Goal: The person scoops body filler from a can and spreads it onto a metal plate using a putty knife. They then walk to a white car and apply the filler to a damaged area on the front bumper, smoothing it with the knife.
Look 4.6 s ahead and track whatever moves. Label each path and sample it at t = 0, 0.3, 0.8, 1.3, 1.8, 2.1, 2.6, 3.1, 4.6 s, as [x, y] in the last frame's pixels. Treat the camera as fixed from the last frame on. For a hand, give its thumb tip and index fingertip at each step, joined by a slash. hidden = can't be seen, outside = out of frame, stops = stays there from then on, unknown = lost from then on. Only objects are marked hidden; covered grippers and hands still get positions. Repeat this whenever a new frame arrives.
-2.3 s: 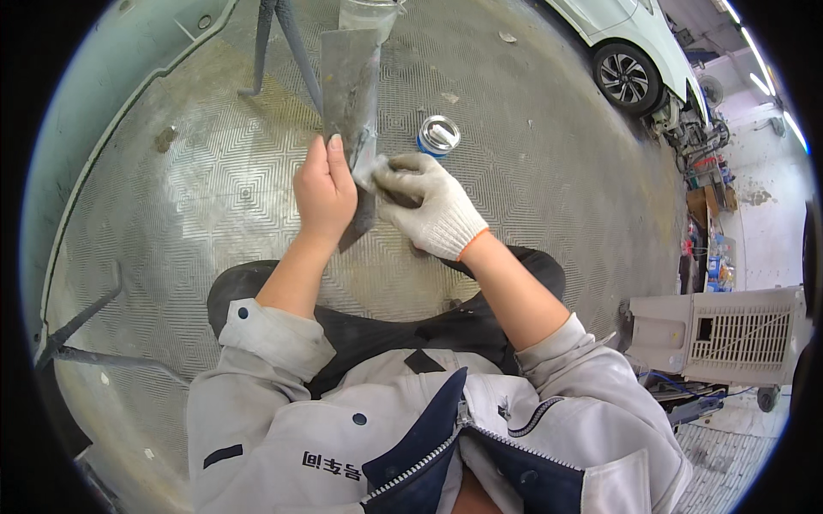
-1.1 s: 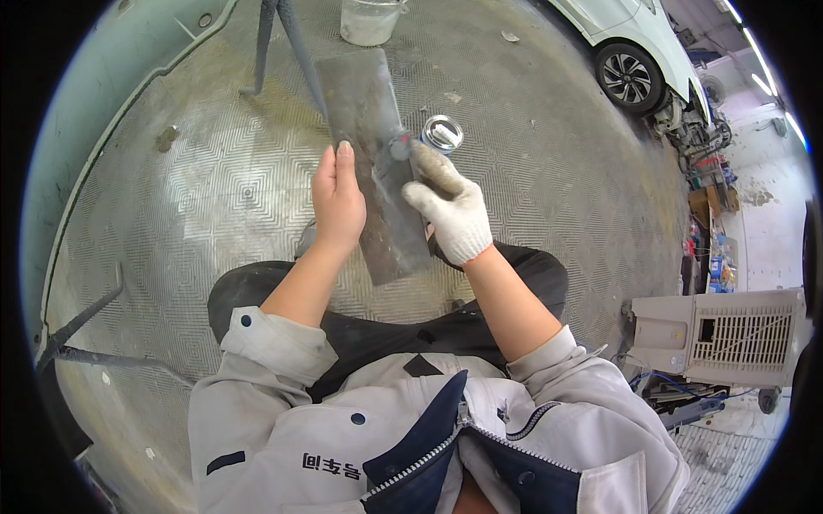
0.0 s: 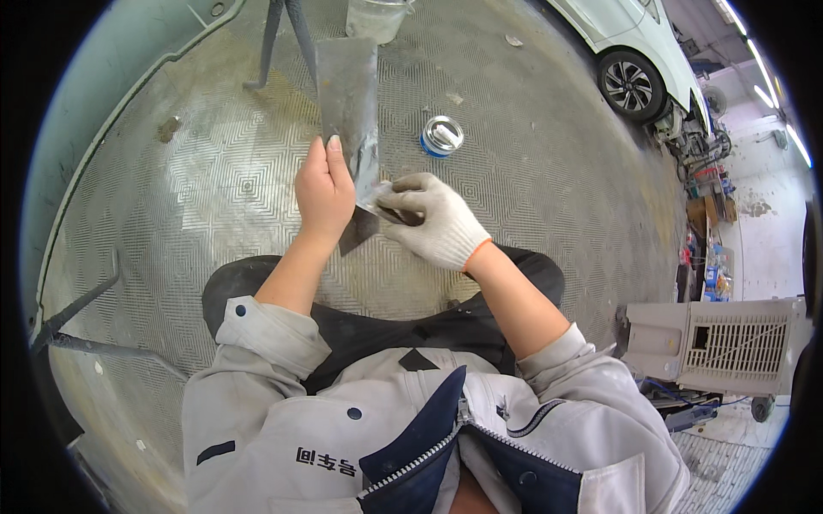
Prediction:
long rectangular metal mixing plate: [352, 139] [334, 155] [358, 153] [369, 164] [353, 141] [322, 144] [389, 167] [346, 151] [322, 149]
small flat putty knife: [386, 204] [396, 202] [402, 216] [412, 179] [393, 174] [405, 196] [439, 167] [410, 179] [408, 223]
left hand: [336, 139]/[337, 160] [300, 136]/[318, 153] [333, 144]/[344, 160] [332, 142]/[346, 161] [338, 147]/[338, 165] [290, 137]/[310, 146] [366, 163]/[364, 184] [325, 147]/[334, 166] [299, 142]/[316, 155]
right hand: [393, 221]/[390, 187] [396, 224]/[402, 193] [413, 190]/[407, 195] [405, 201]/[408, 163] [402, 200]/[396, 171] [405, 212]/[406, 186] [454, 160]/[446, 152] [408, 195]/[414, 164] [419, 210]/[415, 207]

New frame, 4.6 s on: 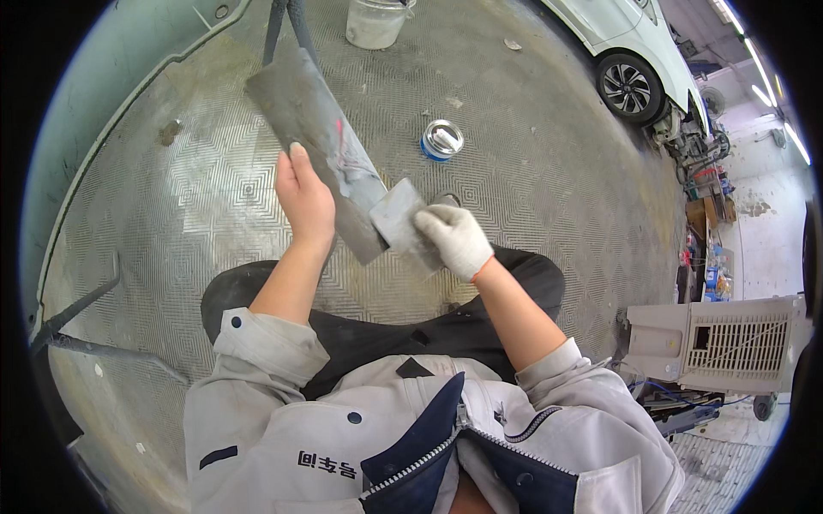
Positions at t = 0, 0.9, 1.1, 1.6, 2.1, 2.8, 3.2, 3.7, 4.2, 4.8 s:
long rectangular metal mixing plate: [324, 152] [360, 154] [354, 156] [326, 150] [378, 184] [357, 157] [327, 156] [384, 170] [338, 160] [329, 149]
small flat putty knife: [409, 226] [401, 179] [407, 174] [413, 217] [424, 177] [407, 171] [427, 191] [438, 172] [407, 185] [415, 196]
left hand: [301, 145]/[319, 158] [345, 158]/[344, 174] [337, 154]/[340, 172] [299, 144]/[314, 161] [346, 157]/[357, 176] [338, 155]/[341, 175] [299, 149]/[311, 163] [363, 167]/[361, 183] [315, 150]/[324, 170] [307, 148]/[316, 168]
right hand: [420, 213]/[417, 210] [402, 207]/[398, 169] [410, 200]/[408, 168] [425, 203]/[418, 206] [434, 185]/[428, 154] [403, 204]/[406, 166] [420, 204]/[418, 182] [448, 169]/[440, 157] [404, 212]/[412, 177] [404, 219]/[409, 196]

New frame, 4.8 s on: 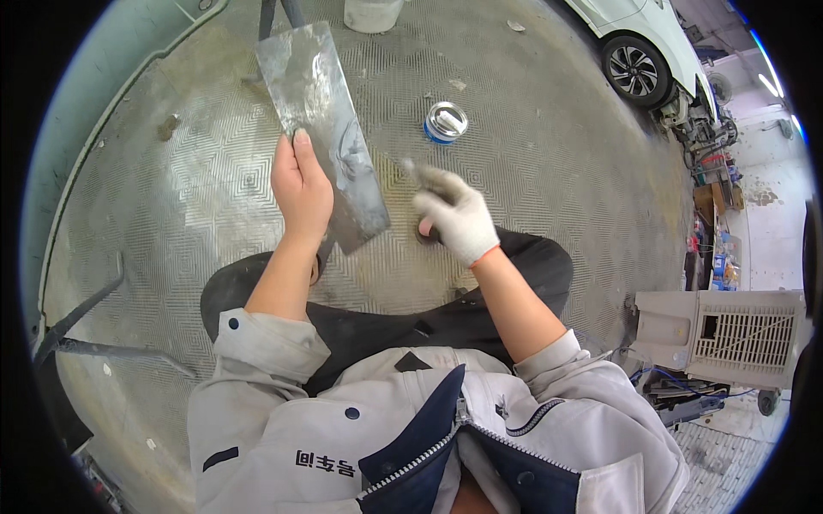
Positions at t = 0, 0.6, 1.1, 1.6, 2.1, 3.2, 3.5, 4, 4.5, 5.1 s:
long rectangular metal mixing plate: [325, 135] [364, 138] [369, 159] [339, 144] [357, 157] [375, 156] [364, 161] [360, 143] [342, 144] [343, 147]
small flat putty knife: [417, 180] [402, 206] [429, 164] [414, 168] [396, 180] [438, 164] [400, 178] [403, 178] [406, 195] [429, 184]
left hand: [302, 135]/[313, 156] [343, 141]/[340, 159] [346, 143]/[349, 163] [317, 139]/[327, 156] [332, 144]/[336, 164] [354, 148]/[357, 166] [339, 147]/[349, 165] [341, 148]/[342, 162] [320, 140]/[327, 164] [321, 139]/[325, 167]
right hand: [406, 205]/[411, 181] [417, 189]/[408, 193] [442, 167]/[439, 146] [404, 193]/[416, 160] [392, 200]/[398, 165] [453, 162]/[449, 145] [399, 204]/[405, 165] [400, 208]/[405, 171] [397, 209]/[401, 187] [437, 183]/[432, 169]

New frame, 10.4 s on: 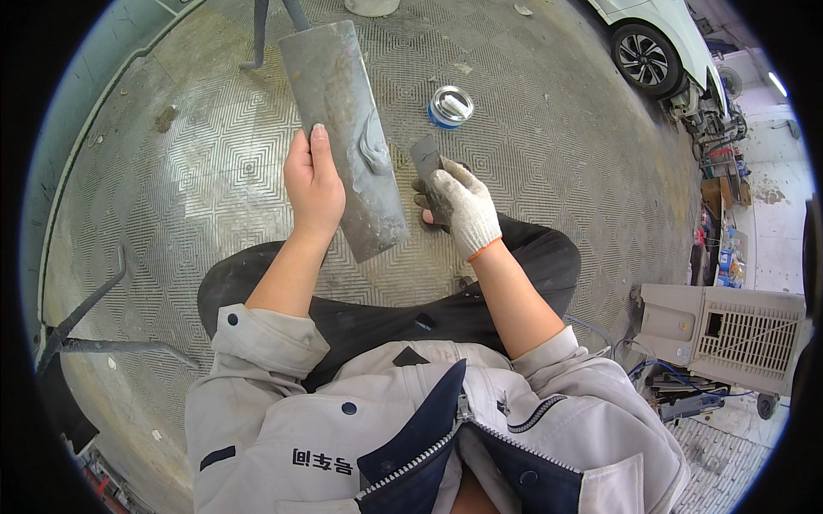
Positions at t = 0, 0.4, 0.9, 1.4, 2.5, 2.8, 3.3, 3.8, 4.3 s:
long rectangular metal mixing plate: [343, 139] [344, 139] [345, 140] [345, 141] [347, 141] [349, 140] [349, 142] [372, 169] [369, 193]
left hand: [319, 129]/[333, 146] [320, 129]/[332, 150] [320, 129]/[332, 152] [320, 129]/[333, 148] [322, 128]/[331, 153] [323, 127]/[331, 155] [322, 128]/[333, 154] [341, 129]/[354, 135] [367, 148]/[382, 163]
right hand: [436, 173]/[431, 161] [435, 173]/[430, 162] [433, 175]/[428, 165] [431, 177]/[425, 165] [430, 178]/[425, 167] [431, 177]/[427, 167] [433, 178]/[428, 166] [448, 172]/[445, 163] [445, 182]/[446, 168]

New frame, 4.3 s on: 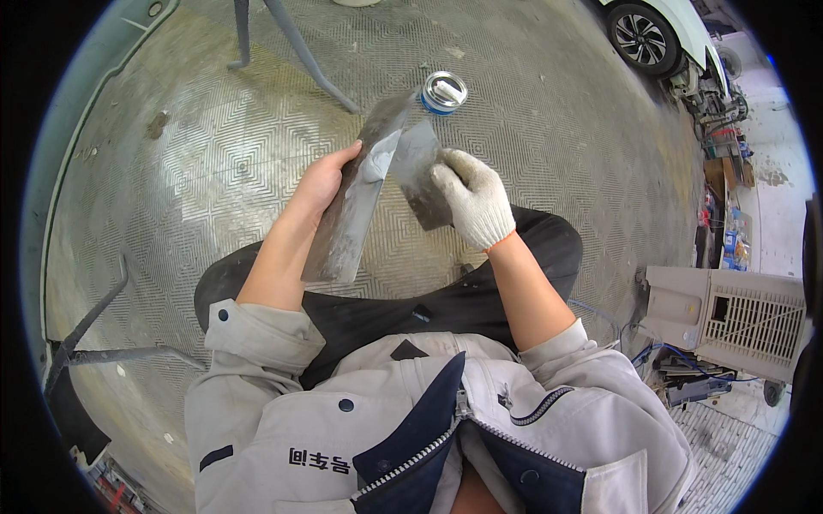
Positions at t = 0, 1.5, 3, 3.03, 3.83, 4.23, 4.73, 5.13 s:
long rectangular metal mixing plate: [360, 186] [330, 128] [391, 100] [390, 97] [372, 101] [358, 118] [358, 113] [365, 101]
small flat putty knife: [423, 176] [407, 156] [492, 148] [489, 144] [476, 123] [530, 148] [480, 129] [448, 125]
left hand: [355, 141]/[372, 155] [301, 126]/[319, 138] [366, 65]/[366, 99] [366, 63]/[365, 98] [342, 72]/[346, 101] [326, 87]/[331, 118] [326, 84]/[329, 115] [336, 75]/[340, 106]
right hand: [436, 171]/[437, 157] [400, 186]/[412, 146] [508, 136]/[485, 130] [511, 130]/[483, 127] [483, 126]/[475, 118] [537, 141]/[529, 138] [486, 129]/[479, 123] [453, 131]/[450, 125]

